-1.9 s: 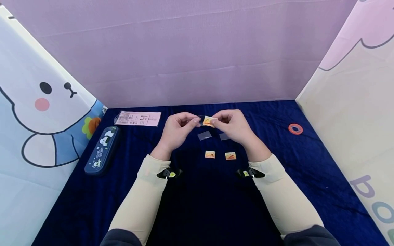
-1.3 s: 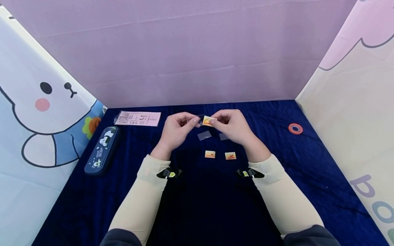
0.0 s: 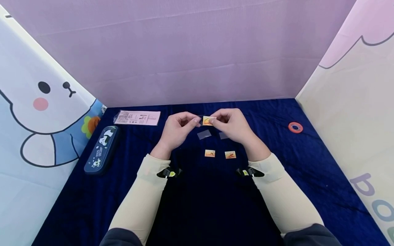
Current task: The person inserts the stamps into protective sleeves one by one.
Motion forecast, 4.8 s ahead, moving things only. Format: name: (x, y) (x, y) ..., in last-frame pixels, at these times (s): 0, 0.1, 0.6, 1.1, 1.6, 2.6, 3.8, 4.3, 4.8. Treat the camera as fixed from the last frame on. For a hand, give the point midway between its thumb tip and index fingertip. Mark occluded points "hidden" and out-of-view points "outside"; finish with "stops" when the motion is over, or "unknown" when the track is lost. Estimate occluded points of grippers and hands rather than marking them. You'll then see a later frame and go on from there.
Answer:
yellow-orange postage stamp: (209, 120) (209, 120) (208, 119) (208, 120) (207, 119) (207, 119) (205, 118) (198, 116) (192, 121)
clear plastic stamp sleeve: (201, 120) (201, 120) (203, 119) (205, 120) (207, 118) (206, 119) (204, 118) (198, 115) (191, 120)
left hand: (198, 120) (198, 120) (197, 119) (198, 120) (198, 118) (197, 117) (197, 119) (190, 116) (184, 120)
right hand: (209, 120) (209, 119) (209, 118) (210, 119) (212, 118) (212, 118) (213, 116) (215, 117) (216, 131)

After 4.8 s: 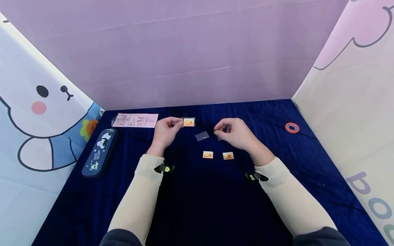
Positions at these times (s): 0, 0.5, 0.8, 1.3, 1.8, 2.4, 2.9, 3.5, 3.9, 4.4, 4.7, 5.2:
yellow-orange postage stamp: (189, 122) (186, 130) (186, 134) (185, 137) stops
clear plastic stamp sleeve: (188, 122) (186, 130) (186, 134) (185, 137) (188, 138) stops
yellow-orange postage stamp: (208, 154) (208, 154) (208, 154) (208, 154) (208, 154) (209, 155) (210, 155) (215, 145) (222, 133) (226, 125) (222, 121) (220, 113)
clear plastic stamp sleeve: (202, 136) (202, 136) (202, 136) (202, 136) (202, 136) (202, 136) (202, 136) (202, 136) (203, 136) (202, 131) (199, 123) (199, 114)
left hand: (182, 122) (180, 130) (180, 133) (179, 136) (182, 135) (186, 134) (193, 134) (198, 136) (199, 138) (197, 132) (195, 125) (195, 115)
right hand: (213, 132) (212, 144) (211, 148) (210, 154) (209, 156) (212, 156) (212, 157) (217, 146) (226, 133) (228, 125) (224, 122) (221, 113)

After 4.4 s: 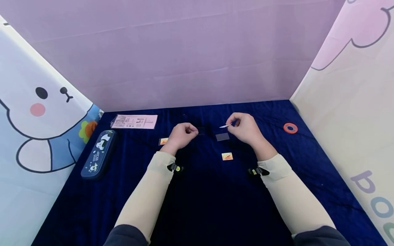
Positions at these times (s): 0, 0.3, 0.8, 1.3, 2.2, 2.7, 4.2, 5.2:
yellow-orange postage stamp: (225, 126) (221, 122) (219, 114) (216, 111) (214, 112) stops
clear plastic stamp sleeve: (201, 131) (198, 124) (197, 115) (195, 114) (200, 117) (200, 117) (201, 117) (204, 118)
left hand: (196, 132) (194, 125) (194, 115) (192, 117) (196, 119) (197, 119) (197, 119) (200, 119)
right hand: (227, 126) (223, 123) (220, 113) (219, 111) (216, 114) (215, 115) stops

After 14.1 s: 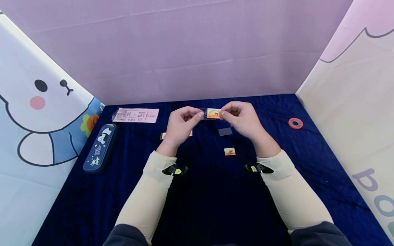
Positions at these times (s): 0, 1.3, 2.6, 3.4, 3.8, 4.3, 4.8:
yellow-orange postage stamp: (214, 113) (211, 114) (213, 115) (212, 115) (210, 114) (208, 117) (208, 125)
clear plastic stamp sleeve: (209, 113) (211, 114) (210, 114) (211, 114) (209, 114) (208, 116) (208, 125)
left hand: (201, 113) (202, 115) (203, 116) (204, 117) (202, 115) (201, 119) (202, 126)
right hand: (219, 113) (217, 115) (218, 115) (218, 115) (220, 111) (225, 118) (230, 134)

